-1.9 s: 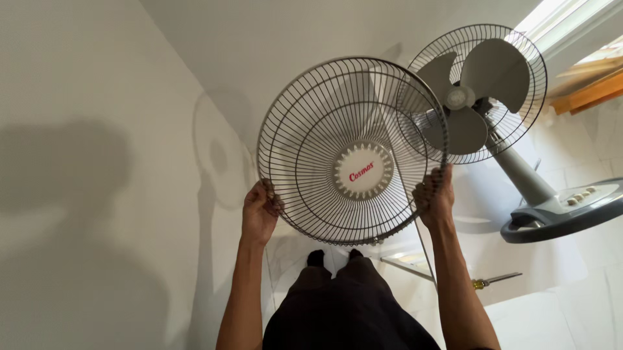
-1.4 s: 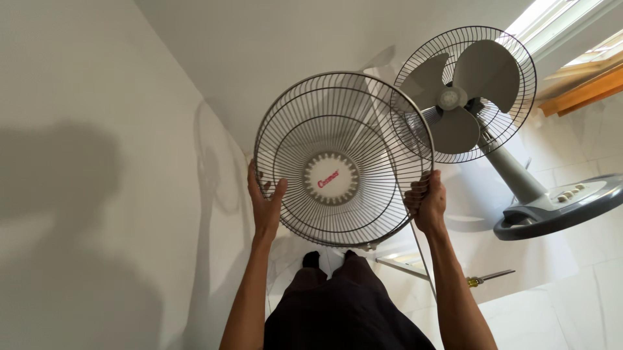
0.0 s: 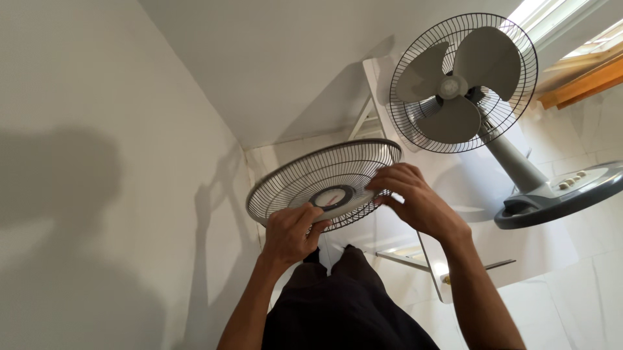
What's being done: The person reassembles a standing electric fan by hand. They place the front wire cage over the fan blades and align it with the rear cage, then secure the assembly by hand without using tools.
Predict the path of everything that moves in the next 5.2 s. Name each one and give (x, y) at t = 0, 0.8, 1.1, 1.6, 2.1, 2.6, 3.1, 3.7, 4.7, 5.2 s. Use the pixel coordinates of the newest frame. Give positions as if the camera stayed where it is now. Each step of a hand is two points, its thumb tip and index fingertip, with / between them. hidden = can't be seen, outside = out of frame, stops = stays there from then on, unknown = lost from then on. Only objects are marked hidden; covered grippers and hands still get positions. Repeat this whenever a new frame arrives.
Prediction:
round wire front fan cage with red logo: (324, 185) (349, 212) (347, 213) (357, 208) (346, 206) (352, 203) (345, 203) (355, 207) (424, 221) (414, 213)
left hand: (332, 220)/(319, 216) (345, 207)/(340, 203) (327, 201)/(325, 200) (359, 214)/(352, 206) (318, 194)/(318, 193) (357, 208)/(346, 202) (332, 194)/(329, 193) (315, 186)/(312, 186) (374, 201)/(371, 201) (418, 210)/(411, 201)
right hand: (375, 204)/(368, 186) (363, 218)/(363, 204) (394, 207)/(397, 205) (361, 215)/(361, 207) (397, 209)/(400, 203) (366, 212)/(370, 206) (385, 216)/(384, 194) (397, 204)/(397, 201) (476, 222)/(480, 219) (427, 211)/(433, 209)

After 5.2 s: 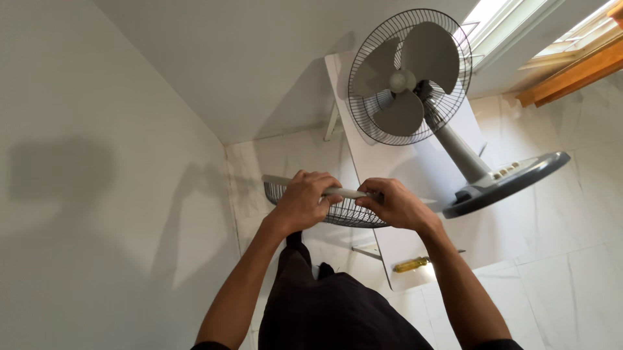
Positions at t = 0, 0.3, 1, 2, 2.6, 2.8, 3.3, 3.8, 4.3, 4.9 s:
round wire front fan cage with red logo: (343, 203) (319, 177) (331, 156) (365, 140) (376, 129) (379, 124) (382, 107) (383, 105) (379, 108) (379, 113)
left hand: (344, 201)/(339, 192) (310, 174)/(308, 170) (310, 127)/(310, 125) (284, 132)/(286, 129) (293, 120)/(303, 125) (297, 110)/(308, 115) (311, 81)/(319, 88) (314, 81)/(323, 88) (313, 93)/(323, 95) (316, 100)/(327, 101)
right hand: (354, 202)/(363, 199) (361, 169)/(351, 166) (377, 153)/(384, 162) (446, 142)/(435, 155) (464, 148)/(445, 160) (464, 148)/(446, 156) (454, 146)/(443, 144) (451, 145)/(443, 143) (455, 141)/(446, 140) (460, 141)/(446, 139)

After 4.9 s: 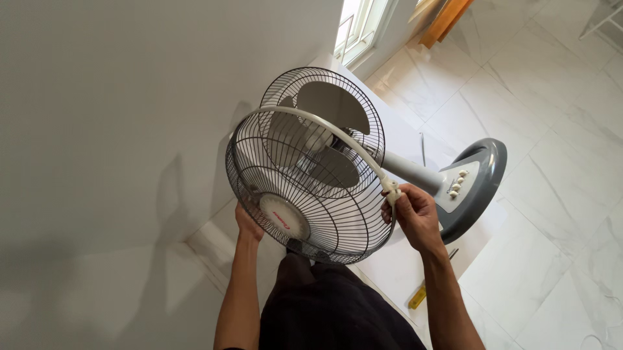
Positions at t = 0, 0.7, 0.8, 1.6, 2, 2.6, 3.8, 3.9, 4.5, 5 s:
round wire front fan cage with red logo: (310, 186) (322, 177) (322, 176) (332, 160) (328, 150) (330, 144) (326, 147) (327, 147) (331, 139) (327, 143)
left hand: (244, 192)/(256, 186) (248, 194)/(258, 191) (248, 194)/(258, 189) (246, 160)/(251, 159) (247, 143)/(256, 143) (251, 139)/(263, 143) (247, 145)/(255, 149) (247, 145)/(256, 149) (254, 141)/(262, 142) (258, 151)/(267, 145)
right hand: (401, 195)/(386, 195) (416, 173)/(399, 178) (416, 173)/(400, 179) (427, 170)/(411, 171) (410, 170)/(402, 171) (404, 165)/(397, 166) (406, 165)/(400, 162) (405, 166)/(400, 163) (403, 154)/(400, 151) (391, 154)/(390, 149)

